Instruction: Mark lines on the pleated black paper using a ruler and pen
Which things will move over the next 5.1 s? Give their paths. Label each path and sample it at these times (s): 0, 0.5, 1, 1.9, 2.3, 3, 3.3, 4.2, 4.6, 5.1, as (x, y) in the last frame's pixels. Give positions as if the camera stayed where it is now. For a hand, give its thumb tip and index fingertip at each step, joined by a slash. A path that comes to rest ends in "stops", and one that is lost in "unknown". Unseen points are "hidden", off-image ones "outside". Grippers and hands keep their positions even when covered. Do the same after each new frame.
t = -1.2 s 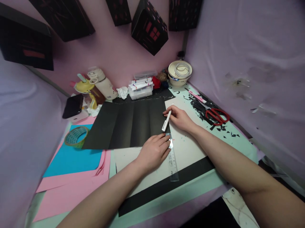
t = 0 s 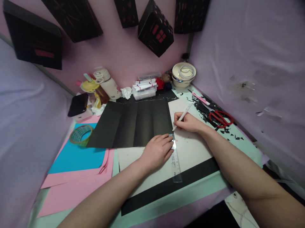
clear plastic ruler: (175, 158) (175, 158) (175, 158) (174, 158) (158, 158) (159, 160) (158, 163) (158, 160) stops
white pen: (182, 117) (181, 118) (181, 118) (176, 125) (178, 124) (179, 124) (179, 123) (175, 131) stops
left hand: (174, 150)/(176, 144) (174, 150)/(176, 144) (174, 149)/(176, 144) (176, 155)/(175, 143) (159, 155)/(163, 144) (160, 158)/(159, 138) (161, 160)/(159, 139) (161, 158)/(157, 140) (162, 157)/(158, 139) unknown
right hand: (176, 124)/(178, 124) (176, 127)/(178, 126) (177, 127)/(178, 127) (168, 129)/(163, 118) (169, 129)/(164, 119) (170, 131)/(165, 118) (171, 129)/(166, 117) (167, 141)/(160, 126) stops

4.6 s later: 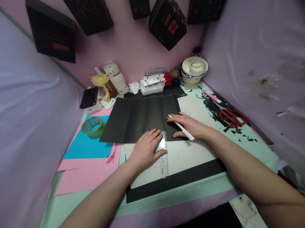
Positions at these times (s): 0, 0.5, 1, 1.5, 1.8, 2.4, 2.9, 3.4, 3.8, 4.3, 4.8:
pleated black paper: (145, 118) (145, 118) (145, 118) (145, 118) (145, 118) (145, 118) (145, 118) (145, 118) (145, 118) (158, 117) (162, 116)
white pen: (181, 127) (181, 128) (181, 127) (181, 127) (181, 127) (182, 122) (178, 120) (178, 120) (178, 129) (188, 125) (175, 133)
right hand: (174, 137)/(167, 121) (173, 137)/(167, 121) (174, 137)/(167, 121) (174, 137)/(166, 121) (174, 137)/(167, 121) (169, 125)/(168, 126) (167, 124)/(171, 128) (168, 124)/(172, 129) (166, 126)/(163, 122) (182, 133)/(176, 119) (170, 137)/(163, 127)

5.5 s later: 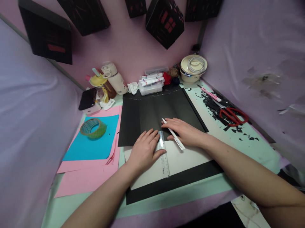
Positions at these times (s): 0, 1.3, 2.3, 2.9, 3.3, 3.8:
pleated black paper: (160, 117) (160, 117) (160, 117) (160, 117) (163, 115) (175, 114)
white pen: (173, 134) (183, 123) (174, 119) (178, 123) (171, 131) (178, 126)
right hand: (168, 139)/(161, 127) (170, 121)/(164, 121) (164, 125)/(166, 131) (165, 123)/(161, 122) (164, 133)/(159, 125) (171, 132)/(165, 120)

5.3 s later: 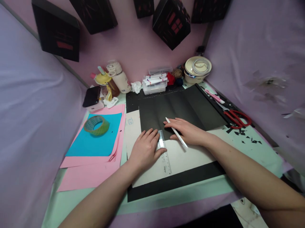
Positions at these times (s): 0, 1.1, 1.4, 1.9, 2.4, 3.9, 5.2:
pleated black paper: (180, 113) (180, 114) (180, 114) (180, 114) (180, 114) (180, 114) (187, 111)
white pen: (177, 132) (177, 133) (177, 133) (177, 133) (177, 133) (173, 117) (172, 130)
right hand: (171, 138)/(163, 128) (171, 139)/(164, 128) (171, 138)/(164, 128) (171, 138)/(163, 128) (171, 139)/(163, 128) (163, 124)/(165, 128) (165, 131)/(159, 123)

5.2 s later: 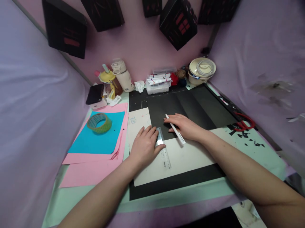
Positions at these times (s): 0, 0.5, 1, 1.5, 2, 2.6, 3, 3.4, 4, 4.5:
clear plastic ruler: (163, 148) (162, 147) (158, 152) (158, 156) stops
white pen: (175, 130) (171, 134) stops
left hand: (165, 145)/(159, 131) (162, 144)/(156, 131) (159, 151)/(154, 138) (161, 153)/(153, 143) (159, 156)/(153, 144) stops
right hand: (168, 131)/(163, 123) (165, 137)/(158, 126) (165, 139)/(158, 129) stops

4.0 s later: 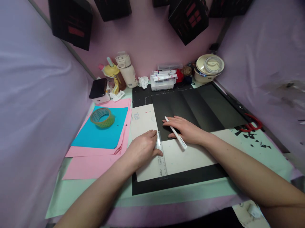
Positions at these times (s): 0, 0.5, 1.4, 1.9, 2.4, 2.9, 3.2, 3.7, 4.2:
white pen: (176, 133) (176, 133) (176, 133) (177, 121) (173, 120) (173, 120) (174, 120) (171, 132) (167, 136)
right hand: (169, 137)/(162, 125) (169, 137)/(162, 125) (169, 136)/(162, 125) (164, 125)/(160, 127) (162, 126)/(162, 131) (162, 126)/(161, 131) (163, 125)/(163, 131) (162, 130)/(157, 127) (159, 140)/(153, 130)

